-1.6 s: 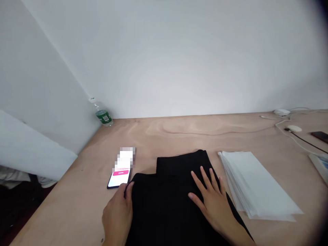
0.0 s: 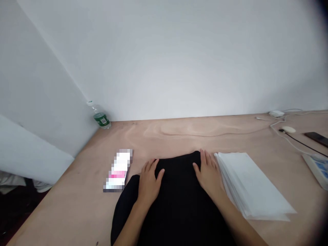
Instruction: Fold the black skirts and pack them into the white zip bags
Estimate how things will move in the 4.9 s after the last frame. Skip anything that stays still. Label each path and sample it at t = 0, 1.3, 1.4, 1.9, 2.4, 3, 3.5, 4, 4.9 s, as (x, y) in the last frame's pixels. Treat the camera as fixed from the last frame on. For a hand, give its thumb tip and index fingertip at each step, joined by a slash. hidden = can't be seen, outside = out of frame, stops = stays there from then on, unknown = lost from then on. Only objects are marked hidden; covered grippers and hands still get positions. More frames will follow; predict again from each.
black skirt: (179, 198) (182, 207) (182, 207) (182, 213) (182, 223) (178, 213) (171, 209) (182, 207) (165, 192)
left hand: (161, 168)/(157, 159) (157, 187)/(163, 185) (156, 188)/(163, 185) (153, 232)/(158, 215) (136, 216)/(139, 213) (136, 199)/(129, 187) (114, 220)/(110, 223) (176, 214)/(176, 214) (150, 197)/(132, 181)
right hand: (196, 162)/(201, 150) (210, 175)/(207, 167) (212, 176)/(206, 170) (217, 200)/(211, 191) (228, 203)/(225, 205) (222, 190)/(224, 178) (162, 227)/(152, 215) (176, 198)/(172, 182) (189, 198)/(185, 191)

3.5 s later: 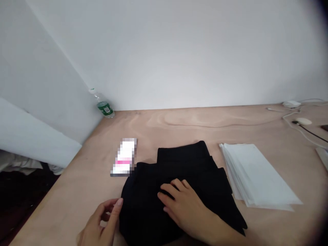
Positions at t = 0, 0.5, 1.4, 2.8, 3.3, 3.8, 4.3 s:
black skirt: (174, 195) (186, 193) (169, 179) (177, 178) (177, 182) (177, 182) (180, 180)
frosted white zip bag: (260, 174) (260, 174) (260, 174) (243, 163) (171, 154) (171, 154) (163, 151)
left hand: (120, 202)/(117, 203) (180, 199)/(179, 200) (155, 182)/(136, 168) (185, 198)/(190, 179) (165, 186)/(171, 172) (164, 186)/(170, 172) (161, 186)/(164, 172)
right hand: (166, 210)/(156, 199) (179, 185)/(175, 170) (193, 186)/(188, 179) (228, 172)/(228, 157) (196, 185)/(191, 173) (182, 178)/(185, 171) (190, 181)/(199, 163)

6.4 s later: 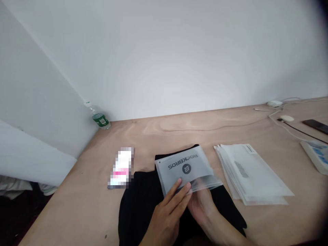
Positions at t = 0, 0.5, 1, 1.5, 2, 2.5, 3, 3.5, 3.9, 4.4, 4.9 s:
black skirt: (187, 181) (181, 183) (182, 185) (182, 183) (179, 187) (180, 187) (179, 183) (180, 184) (181, 181) (189, 134) (193, 136)
frosted white zip bag: (187, 171) (182, 183) (182, 183) (183, 183) (179, 185) (180, 187) (179, 183) (180, 184) (181, 180) (188, 131) (193, 136)
left hand: (176, 207)/(191, 193) (171, 199)/(177, 203) (163, 204)/(164, 200) (159, 199)/(154, 195) (153, 201)/(146, 200) (179, 185)/(180, 168) (177, 183)/(177, 167) (174, 188)/(167, 168) (156, 183)/(157, 171) (157, 188)/(155, 179) (158, 185)/(160, 179)
right hand: (192, 173)/(186, 170) (191, 214)/(183, 214) (176, 194)/(173, 175) (162, 210)/(163, 213) (213, 199)/(210, 205) (184, 184)/(181, 166) (183, 182)/(181, 166) (182, 191)/(183, 169) (188, 203)/(186, 202) (199, 122)/(198, 123) (199, 143)/(196, 143)

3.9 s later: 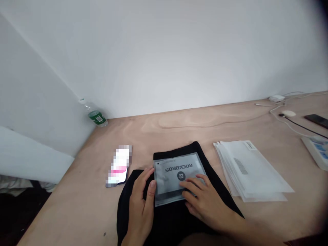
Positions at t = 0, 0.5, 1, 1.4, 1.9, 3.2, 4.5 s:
black skirt: (179, 180) (188, 132) (192, 133) stops
black skirt: (179, 212) (179, 212) (179, 212) (180, 190) (184, 195) (181, 209) (173, 201)
frosted white zip bag: (179, 179) (186, 129) (192, 133) stops
left hand: (154, 183)/(154, 170) (154, 187)/(153, 178) (156, 184)/(158, 178) (156, 158)/(155, 155) (157, 174)/(156, 176) unknown
right hand: (186, 202)/(184, 200) (198, 119)/(197, 120) (198, 140)/(195, 141) (197, 146)/(194, 143) (210, 160)/(211, 156) (229, 200)/(227, 203) (163, 223)/(151, 216)

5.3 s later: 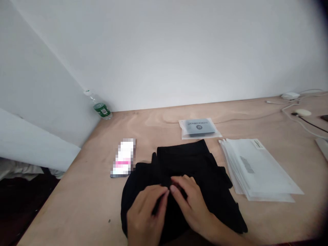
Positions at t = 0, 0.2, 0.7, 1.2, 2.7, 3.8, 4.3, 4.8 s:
black skirt: (184, 188) (187, 183) (184, 180) (173, 180) (181, 177) (180, 177) (181, 182) (182, 178)
frosted white zip bag: (260, 167) (260, 167) (260, 167) (260, 167) (260, 167) (256, 165) (179, 155) (172, 150)
left hand: (163, 195)/(165, 191) (179, 195)/(187, 194) (174, 182)/(161, 168) (163, 181)/(145, 165) (181, 180)/(183, 164) (180, 180)/(184, 165) (171, 180)/(176, 169) (161, 180)/(166, 167)
right hand: (173, 188)/(169, 183) (179, 179)/(180, 168) (191, 180)/(186, 175) (185, 183)/(178, 180) (187, 178)/(185, 161) (233, 162)/(238, 152) (199, 180)/(188, 167) (189, 169)/(192, 161)

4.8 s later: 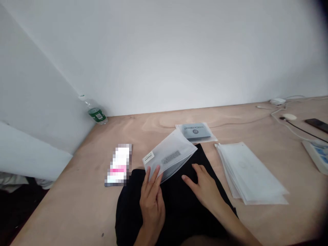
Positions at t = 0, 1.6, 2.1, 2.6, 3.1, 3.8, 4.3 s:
black skirt: (180, 184) (184, 176) (182, 178) (181, 176) (181, 177) (182, 179) (176, 182)
frosted white zip bag: (170, 156) (179, 169) (182, 175) (182, 174) (181, 175) (182, 177) (175, 180)
left hand: (159, 187)/(164, 173) (179, 197)/(194, 180) (173, 206)/(187, 195) (174, 190)/(180, 192) (166, 204)/(175, 202) (156, 199)/(153, 183) (151, 197)/(142, 188)
right hand: (186, 175)/(189, 166) (186, 176)/(187, 171) (193, 168)/(186, 166) (193, 204)/(186, 196) (168, 191)/(167, 166) (160, 208)/(157, 209) (202, 192)/(199, 195)

